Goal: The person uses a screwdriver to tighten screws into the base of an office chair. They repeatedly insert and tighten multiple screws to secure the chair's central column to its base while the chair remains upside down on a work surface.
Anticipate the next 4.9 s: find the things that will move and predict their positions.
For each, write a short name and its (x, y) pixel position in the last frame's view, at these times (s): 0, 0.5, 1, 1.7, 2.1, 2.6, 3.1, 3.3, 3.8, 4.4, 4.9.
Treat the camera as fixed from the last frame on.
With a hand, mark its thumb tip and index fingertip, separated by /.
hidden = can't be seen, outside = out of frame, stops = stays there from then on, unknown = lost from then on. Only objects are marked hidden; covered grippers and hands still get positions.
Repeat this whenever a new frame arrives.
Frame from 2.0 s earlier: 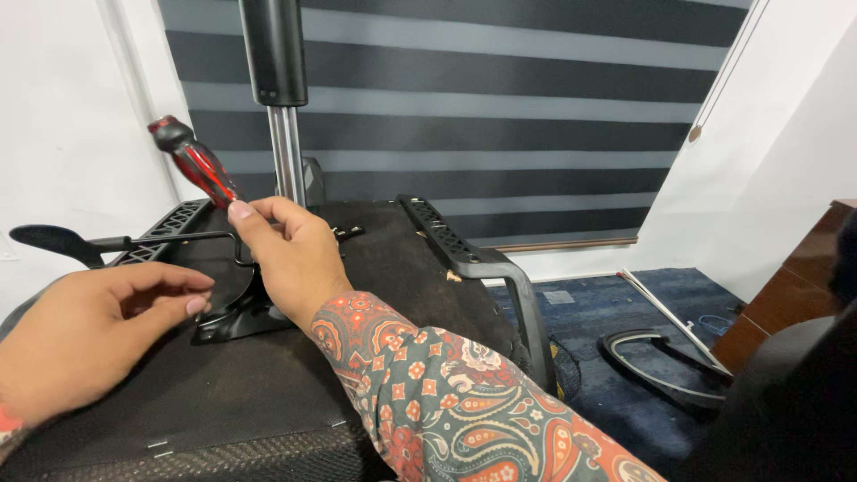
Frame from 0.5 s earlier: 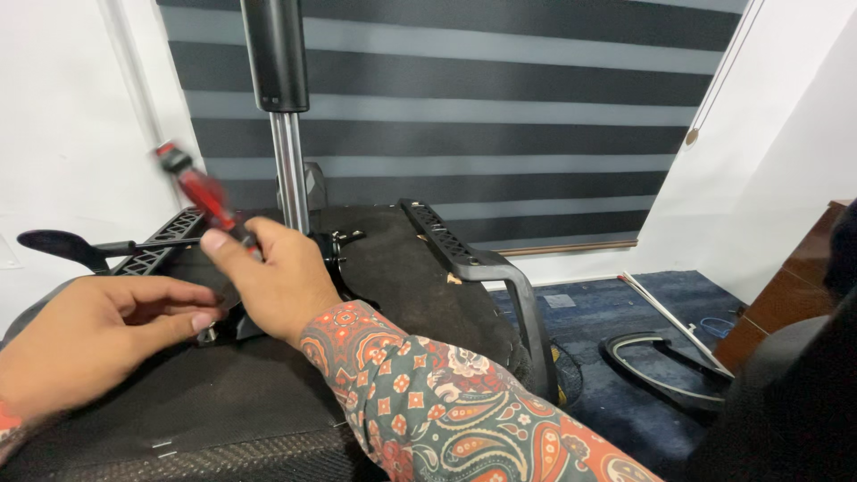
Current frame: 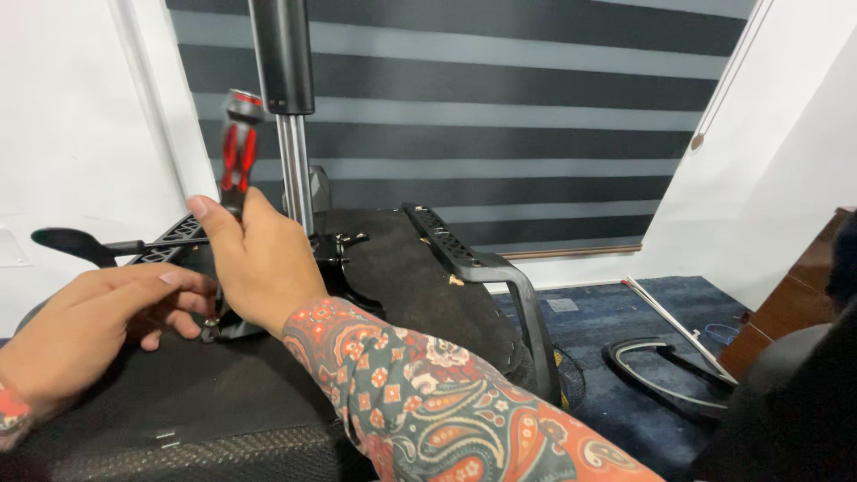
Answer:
red and black screwdriver: (232, 208) (228, 217) (220, 221) (183, 220) (190, 219) (188, 221) (176, 222) (174, 221) (172, 219) (166, 210) (182, 219)
left hand: (165, 281)/(198, 295) (196, 339)/(210, 311) (201, 332)/(214, 313) (203, 321)/(211, 309) (206, 311)/(207, 317) (198, 307)/(205, 313) (205, 325)/(205, 319) (209, 330)/(207, 312) (202, 326)/(208, 319) (213, 311)/(209, 310) (219, 310)/(222, 307)
right hand: (197, 200)/(233, 231) (192, 209)/(228, 247) (180, 217)/(213, 235) (173, 264)/(198, 262) (172, 264)/(206, 268) (175, 268)/(201, 267) (175, 268)/(188, 266) (174, 271)/(192, 265) (168, 208)/(170, 191) (140, 219)/(171, 190) (140, 182)/(130, 59)

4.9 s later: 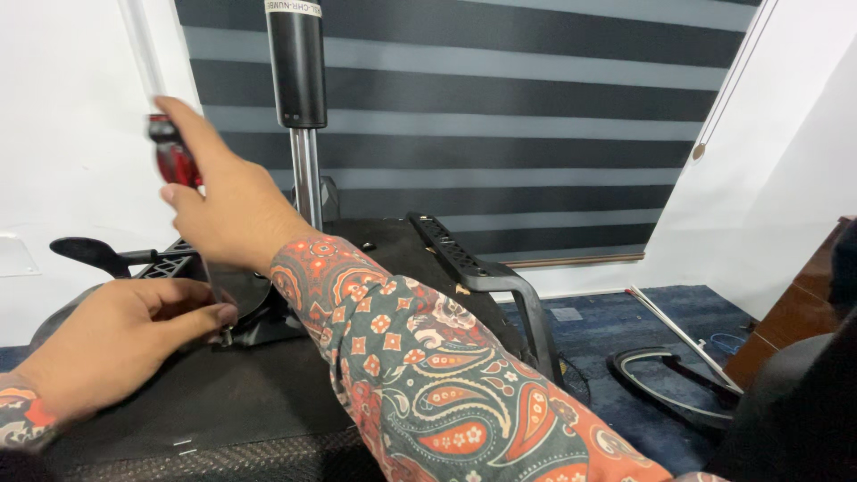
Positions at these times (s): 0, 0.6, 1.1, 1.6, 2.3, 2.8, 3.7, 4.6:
red and black screwdriver: (193, 225) (202, 220) (196, 221) (188, 214) (213, 215) (194, 218) (227, 222) (188, 232)
left hand: (227, 314)/(229, 311) (217, 343)/(211, 342) (223, 341)/(212, 339) (214, 334)/(232, 326) (221, 322)/(210, 318) (210, 318)/(217, 322) (217, 319)/(201, 335) (200, 322)/(203, 332)
right hand: (153, 189)/(145, 73) (180, 193)/(181, 111) (159, 173)/(182, 111) (175, 108)/(150, 181) (166, 125)/(186, 141) (157, 170)/(154, 162) (202, 222)/(196, 217) (179, 277)/(199, 278)

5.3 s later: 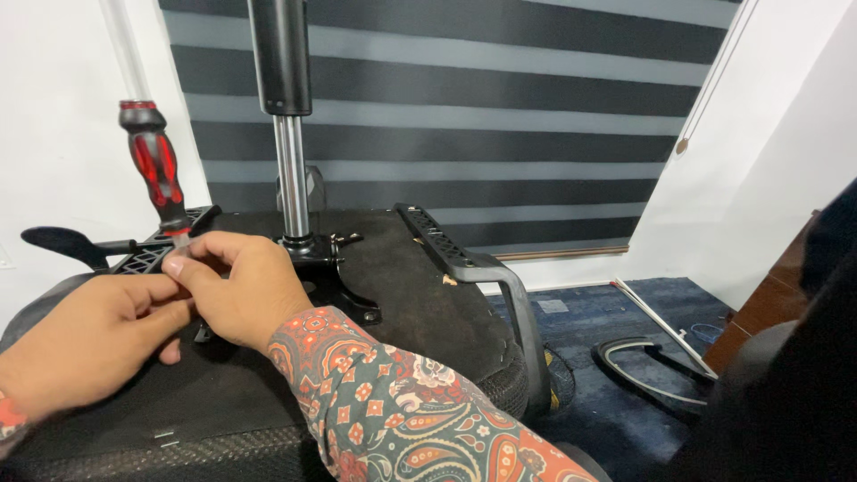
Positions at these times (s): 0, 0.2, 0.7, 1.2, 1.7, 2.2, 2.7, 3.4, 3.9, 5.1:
left hand: (191, 309)/(190, 321) (185, 312)/(197, 315) (192, 321)/(206, 317) (191, 320)/(204, 310) (190, 326)/(199, 318) (181, 324)/(188, 317) (183, 317)/(193, 311) (189, 315)/(201, 311) (193, 309)/(190, 316) (194, 298)/(203, 304)
right hand: (167, 263)/(173, 263) (163, 274)/(186, 275) (164, 275)/(194, 275) (168, 265)/(184, 264) (169, 265)/(192, 272) (157, 276)/(198, 277) (161, 264)/(185, 266) (166, 272)/(198, 277) (161, 261)/(190, 264) (175, 265)/(186, 266)

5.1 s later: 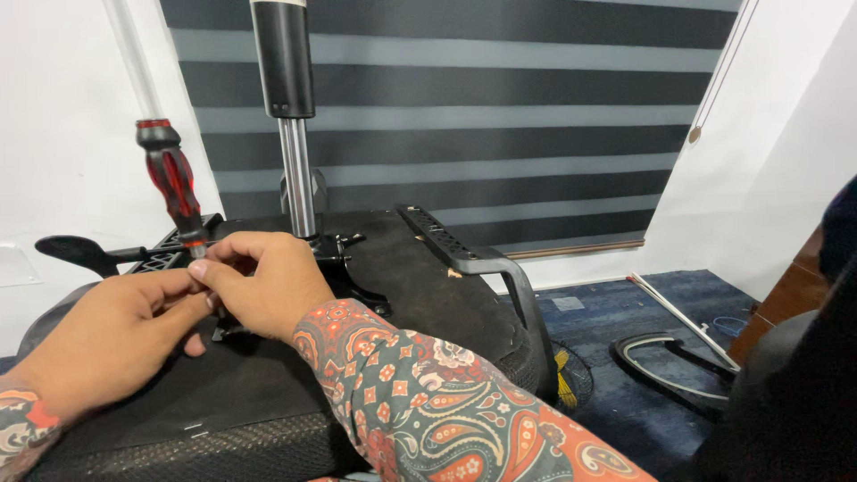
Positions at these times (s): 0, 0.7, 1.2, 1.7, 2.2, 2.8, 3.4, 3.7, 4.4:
red and black screwdriver: (191, 230) (215, 231) (220, 229) (222, 231) (206, 230) (215, 231) (219, 227) (219, 228) (297, 205)
left hand: (212, 302)/(220, 308) (221, 306)/(230, 308) (220, 304)/(233, 303) (222, 304)/(231, 304) (219, 313)/(218, 298) (224, 315)/(221, 312) (229, 309)/(235, 316) (228, 323)/(229, 320) (220, 337)/(218, 311)
right hand: (193, 268)/(203, 270) (201, 267)/(223, 273) (200, 263)/(214, 272) (205, 262)/(219, 276) (202, 270)/(212, 268) (204, 274)/(222, 277) (203, 214)/(212, 95) (181, 223)/(206, 102) (296, 176)/(370, 139)

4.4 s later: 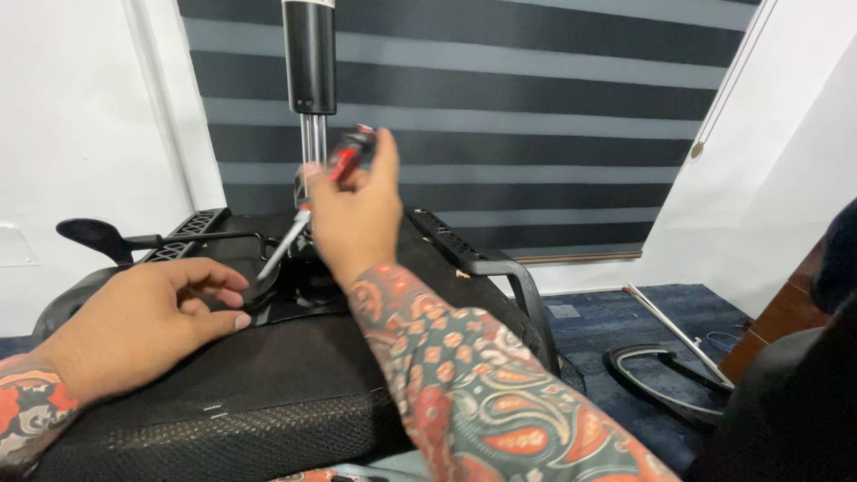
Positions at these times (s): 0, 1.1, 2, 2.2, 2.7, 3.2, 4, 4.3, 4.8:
red and black screwdriver: (311, 201) (369, 274) (386, 287) (381, 293) (403, 231) (351, 209) (359, 222) (362, 227) (338, 217)
left hand: (230, 326)/(227, 301) (208, 334)/(212, 317) (241, 305)/(218, 302) (316, 315)/(307, 289) (330, 306)/(326, 280) (312, 304)/(312, 279) (304, 305)/(296, 286) stops
right hand: (312, 172)/(383, 140) (345, 243)/(341, 254) (368, 240)/(363, 246) (350, 255)/(355, 261) (356, 212)/(365, 217) (351, 233)/(360, 224) (333, 235)/(344, 238) (332, 230)/(337, 231) (335, 237)/(351, 242)

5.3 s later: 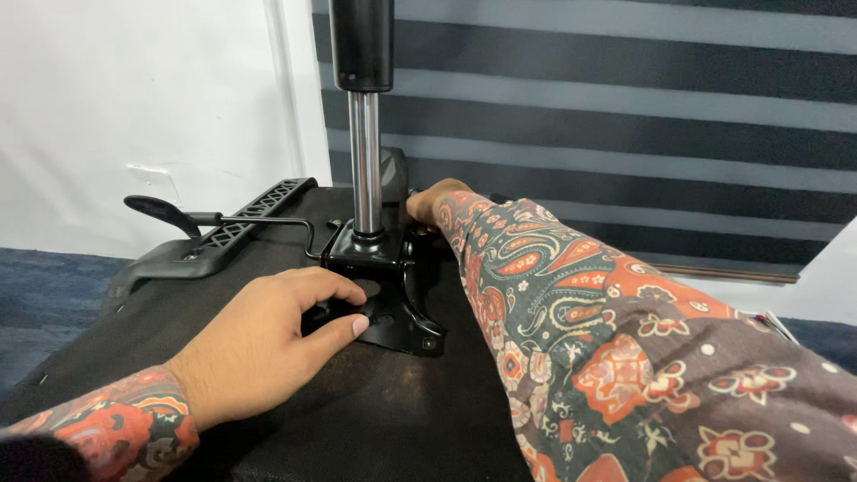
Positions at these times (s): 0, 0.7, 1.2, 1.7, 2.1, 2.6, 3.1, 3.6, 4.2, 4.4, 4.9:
red and black screwdriver: (419, 204) (419, 205) (428, 205) (430, 208) (433, 204) (434, 203) (440, 185) (476, 214) (387, 244) (393, 246) (412, 250)
small metal screw: hidden hidden (410, 230) (412, 235) (415, 233) (416, 231) (422, 210) (411, 186) (337, 260) (324, 271) (350, 295)
left hand: (356, 328)/(356, 305) (355, 325)/(356, 300) (360, 324)/(360, 301) (357, 331)/(361, 302) (358, 328)/(357, 307) (363, 325)/(361, 304) (362, 324)/(363, 304) (359, 308)/(362, 293) (323, 269)/(334, 271) (314, 260)/(329, 253) (356, 291)/(346, 283)
right hand: (412, 215)/(430, 219) (411, 228)/(422, 227) (410, 230)/(428, 220) (420, 231)/(417, 195) (420, 229)/(422, 194) (419, 227)/(427, 198) (428, 201)/(441, 173) (420, 175)/(431, 181) (345, 270)/(345, 251) (354, 266)/(364, 245) (389, 268)/(400, 241)

